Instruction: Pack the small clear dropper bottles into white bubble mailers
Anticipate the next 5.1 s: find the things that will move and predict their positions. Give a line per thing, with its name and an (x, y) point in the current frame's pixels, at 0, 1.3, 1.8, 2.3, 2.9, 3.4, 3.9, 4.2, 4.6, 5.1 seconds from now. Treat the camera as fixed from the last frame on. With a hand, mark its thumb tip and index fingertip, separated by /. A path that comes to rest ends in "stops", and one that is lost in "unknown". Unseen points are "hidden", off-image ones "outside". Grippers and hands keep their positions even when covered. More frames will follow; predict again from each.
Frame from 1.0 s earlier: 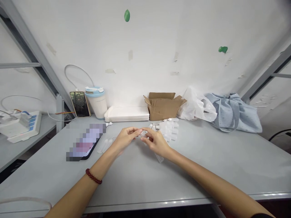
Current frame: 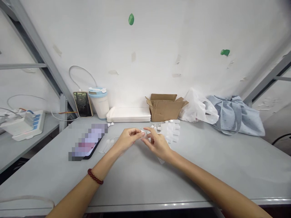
small clear dropper bottle: (147, 136) (147, 141) (147, 139) (150, 130) (148, 130) (148, 130) (148, 130) (148, 130) (148, 130) hidden
small clear dropper bottle: (109, 145) (109, 145) (109, 145) (109, 145) (109, 145) (109, 145) (109, 145) (109, 148) (128, 138) (145, 133)
small white bottle cap: (144, 133) (144, 136) (144, 133) (155, 125) hidden hidden hidden hidden hidden hidden
small white bottle cap: (112, 124) (112, 124) (112, 124) hidden hidden hidden hidden hidden (118, 125) (133, 130)
left hand: (145, 132)/(144, 137) (145, 135)/(145, 139) (135, 127)/(136, 129) (111, 124)/(116, 124) (111, 128)/(116, 125) unknown
right hand: (143, 139)/(143, 129) (144, 140)/(143, 129) (145, 136)/(144, 128) (156, 128)/(155, 125) (159, 128)/(160, 126) (153, 128)/(155, 125) (107, 151)/(107, 146) (107, 153)/(112, 151) (127, 147)/(128, 147) (146, 146)/(140, 142)

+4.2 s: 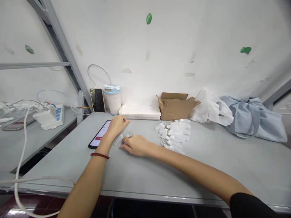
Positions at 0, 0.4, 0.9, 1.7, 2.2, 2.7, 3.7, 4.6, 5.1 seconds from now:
small clear dropper bottle: (122, 142) (139, 134) (158, 130) (156, 137) (160, 135) (159, 135) (158, 137) (158, 137) (160, 135)
small white bottle cap: hidden (133, 120) (149, 125) (155, 129) (155, 130) (156, 130) (157, 132) stops
left hand: (130, 121)/(127, 123) (137, 122)/(133, 122) (149, 127)/(146, 127) (152, 131)/(152, 130) (153, 132)/(152, 131) (154, 133)/(153, 131) (154, 132)/(154, 130) (157, 132)/(156, 135) (156, 132)/(156, 133)
right hand: (121, 146)/(124, 145) (139, 142)/(140, 142) (159, 142)/(153, 138) (158, 147)/(158, 145) (164, 136)/(166, 134) (160, 132)/(162, 136) (159, 131)/(156, 138) stops

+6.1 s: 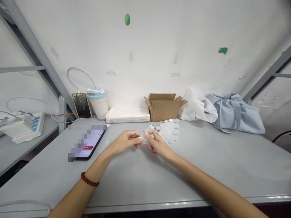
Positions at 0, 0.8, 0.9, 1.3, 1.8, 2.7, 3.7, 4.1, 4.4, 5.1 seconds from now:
small clear dropper bottle: (146, 139) (146, 136) (145, 137) (146, 137) (146, 137) (152, 130) hidden hidden hidden hidden
small clear dropper bottle: (104, 146) (104, 146) (104, 146) (104, 146) (104, 146) (104, 146) (104, 146) (104, 146) (102, 148) (147, 136)
small white bottle cap: (108, 125) (108, 125) (108, 125) (108, 125) (108, 125) (108, 126) (110, 121) (104, 115) (103, 114) (131, 131)
left hand: (143, 139)/(143, 142) (144, 136)/(143, 140) (143, 135)/(143, 141) (144, 136)/(141, 145) (143, 136)/(141, 144) (107, 126)/(109, 124) (114, 122)/(116, 119) (108, 115)/(106, 115) (109, 116)/(107, 116) (136, 129)/(137, 127)
right hand: (145, 133)/(146, 138) (147, 131)/(150, 138) (147, 133)/(147, 137) (147, 133)/(148, 139) (147, 132)/(151, 138) (157, 126)/(157, 126) (134, 144)/(134, 140) (96, 154)/(110, 142) (98, 156)/(107, 144) (150, 143)/(144, 130)

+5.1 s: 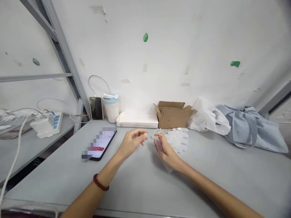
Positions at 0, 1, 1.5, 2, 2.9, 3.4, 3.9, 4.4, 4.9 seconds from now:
small clear dropper bottle: (158, 141) (157, 144) (160, 146) (160, 146) (160, 146) (163, 146) (162, 146) (158, 140) (165, 141)
small white bottle cap: (146, 135) (155, 142) (158, 144) (159, 143) (158, 146) (160, 145) (160, 145) (155, 140) (163, 139)
left hand: (147, 133)/(148, 132) (153, 143)/(154, 143) (156, 145)/(155, 146) (157, 144)/(157, 147) (156, 146)/(154, 153) (155, 141)/(151, 153) (158, 146)/(158, 149) (152, 136)/(150, 147) (157, 136)/(155, 145)
right hand: (159, 149)/(153, 135) (156, 143)/(153, 145) (159, 146)/(155, 141) (159, 144)/(156, 140) (160, 143)/(156, 138) (160, 142)/(157, 137) (161, 143)/(157, 137) (157, 138)/(155, 140) (161, 133)/(164, 142)

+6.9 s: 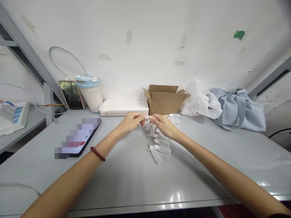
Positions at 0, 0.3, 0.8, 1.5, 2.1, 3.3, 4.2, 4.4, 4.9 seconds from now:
small clear dropper bottle: (151, 119) (159, 119) (160, 123) (161, 124) (162, 126) (161, 121) (160, 124) stops
small white bottle cap: (147, 119) (155, 117) (154, 121) (156, 124) (157, 125) (155, 122) (155, 123) stops
left hand: (148, 114)/(146, 124) (152, 116)/(150, 124) (145, 125)/(145, 119) (151, 129)/(150, 135) (152, 126)/(152, 132) (153, 123)/(152, 131) (149, 123)/(149, 126) stops
right hand: (150, 115)/(152, 124) (156, 118)/(163, 125) (159, 122)/(159, 124) (162, 118)/(161, 125) (165, 116)/(162, 126) (168, 115)/(163, 123) (162, 121)/(160, 127) (163, 120)/(161, 129) (163, 120)/(164, 130)

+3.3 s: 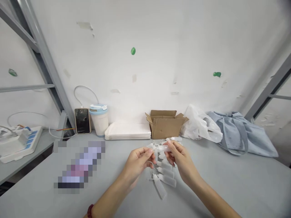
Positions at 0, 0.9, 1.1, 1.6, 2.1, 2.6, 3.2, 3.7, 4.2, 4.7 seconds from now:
small clear dropper bottle: (163, 148) (162, 151) (162, 152) (163, 152) (163, 151) (162, 151) (161, 152) (160, 153) (161, 155) (161, 156)
small white bottle cap: (157, 148) (157, 150) (158, 151) (158, 151) (159, 150) (157, 150) (156, 151) (155, 152) (156, 153) (156, 156)
left hand: (156, 150)/(155, 158) (151, 150)/(152, 153) (152, 150)/(153, 153) (151, 150)/(152, 153) (151, 150)/(152, 153) (152, 150)/(151, 153) (150, 150)/(151, 152) (150, 149)/(150, 152) (150, 151)/(150, 153) (152, 154)/(151, 157)
right hand: (168, 141)/(165, 150) (164, 148)/(163, 155) (164, 147)/(164, 157) (164, 147)/(166, 158) (166, 146)/(168, 158) (164, 146)/(165, 158) (164, 148)/(166, 160) (163, 148)/(165, 162) (162, 150)/(162, 161) (161, 150)/(165, 163)

